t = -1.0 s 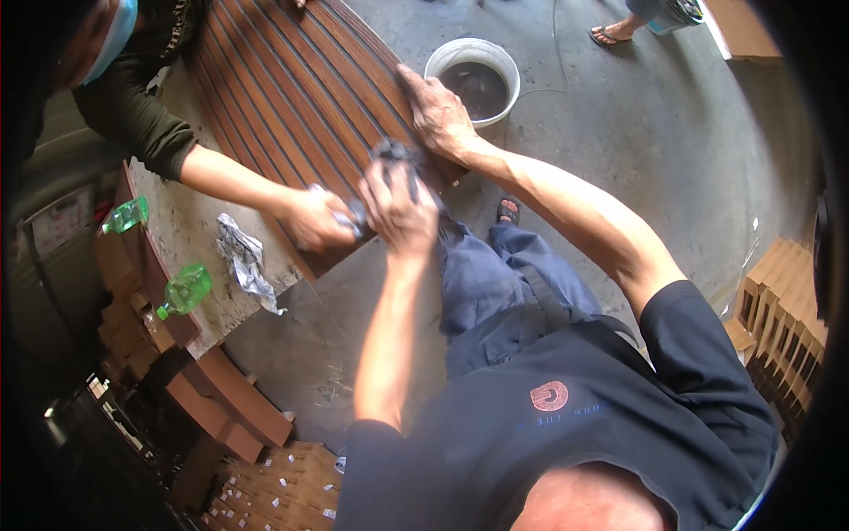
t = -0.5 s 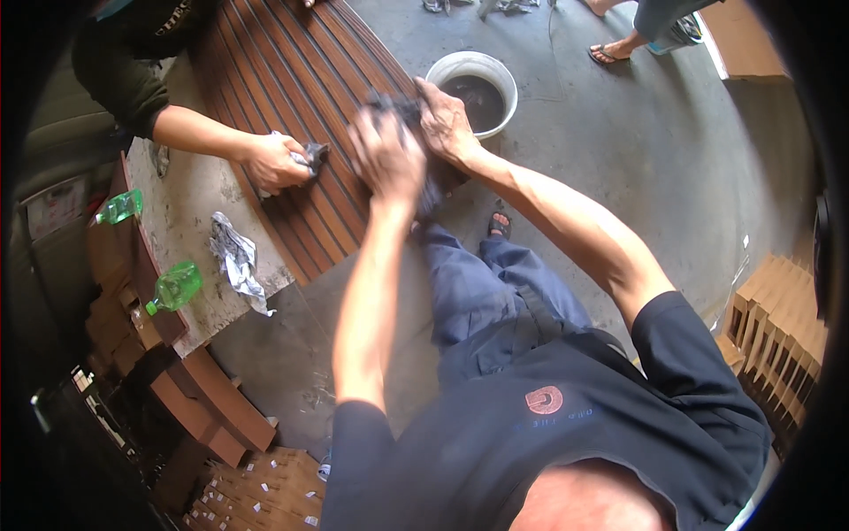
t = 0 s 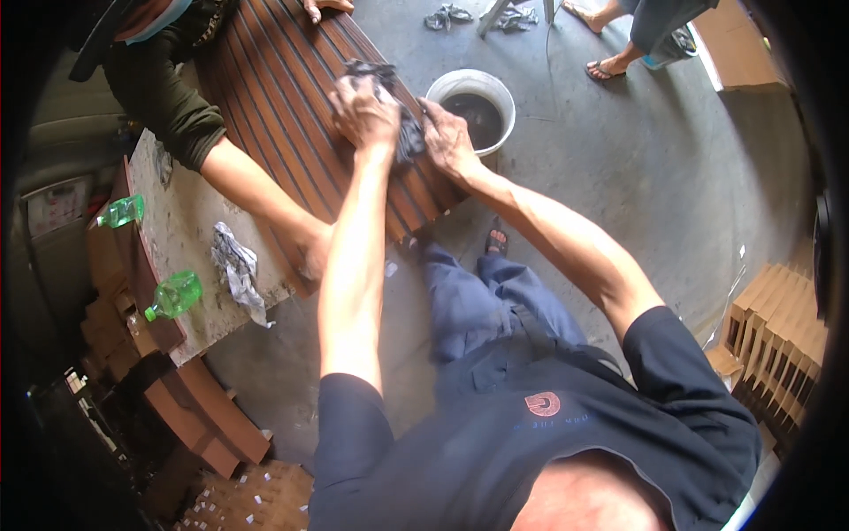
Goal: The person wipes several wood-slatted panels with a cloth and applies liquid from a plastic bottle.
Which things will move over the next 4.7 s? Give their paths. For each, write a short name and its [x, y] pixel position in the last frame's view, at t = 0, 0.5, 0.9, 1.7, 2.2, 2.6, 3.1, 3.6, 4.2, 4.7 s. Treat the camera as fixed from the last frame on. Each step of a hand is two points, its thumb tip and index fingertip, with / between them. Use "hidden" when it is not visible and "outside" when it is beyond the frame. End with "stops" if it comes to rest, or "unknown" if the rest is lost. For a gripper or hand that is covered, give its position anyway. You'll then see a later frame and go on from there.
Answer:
dark gray wiping cloth: [385, 104] [396, 87] [417, 222] [414, 170] [394, 203] [315, 229] [325, 231] [321, 237] [305, 236] [340, 222]
left hand: [378, 88]/[370, 83] [391, 76]/[386, 68] [425, 233]/[418, 214] [423, 182]/[414, 167] [397, 190]/[393, 178] [306, 194]/[304, 182] [337, 192]/[330, 180] [341, 205]/[331, 191] [336, 205]/[326, 197] [350, 185]/[342, 173]
right hand: [425, 114]/[419, 97] [441, 111]/[436, 99] [431, 118]/[433, 102] [442, 107]/[441, 93] [478, 195]/[487, 162] [397, 214]/[401, 177] [412, 222]/[419, 193] [389, 271]/[387, 239] unknown

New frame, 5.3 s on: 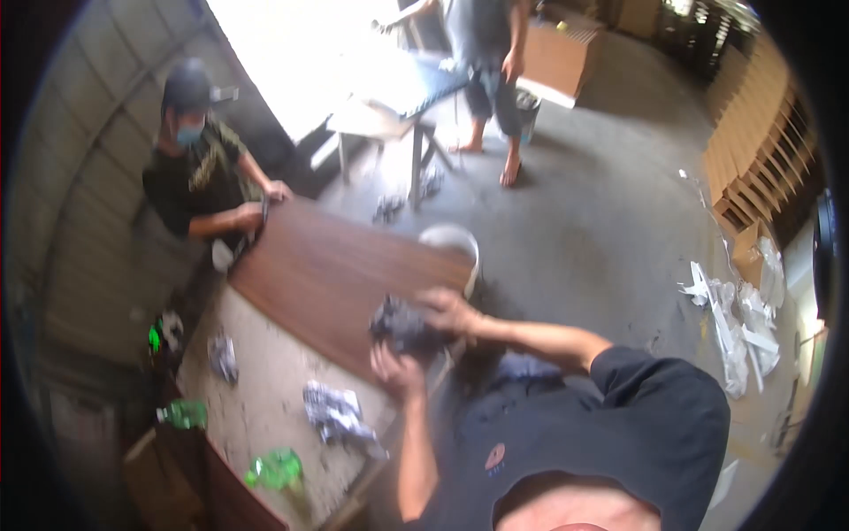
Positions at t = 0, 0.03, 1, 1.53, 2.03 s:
dark gray wiping cloth: [403, 328] [409, 319] [415, 287] stops
left hand: [403, 354]/[389, 338] [400, 348]/[386, 330] [470, 267]/[468, 265] [466, 283]/[462, 284] [362, 240]/[361, 249]
right hand: [430, 315]/[421, 297] [434, 296]/[428, 284] [477, 272]/[477, 270] [468, 285]/[470, 283] [558, 211]/[541, 214]

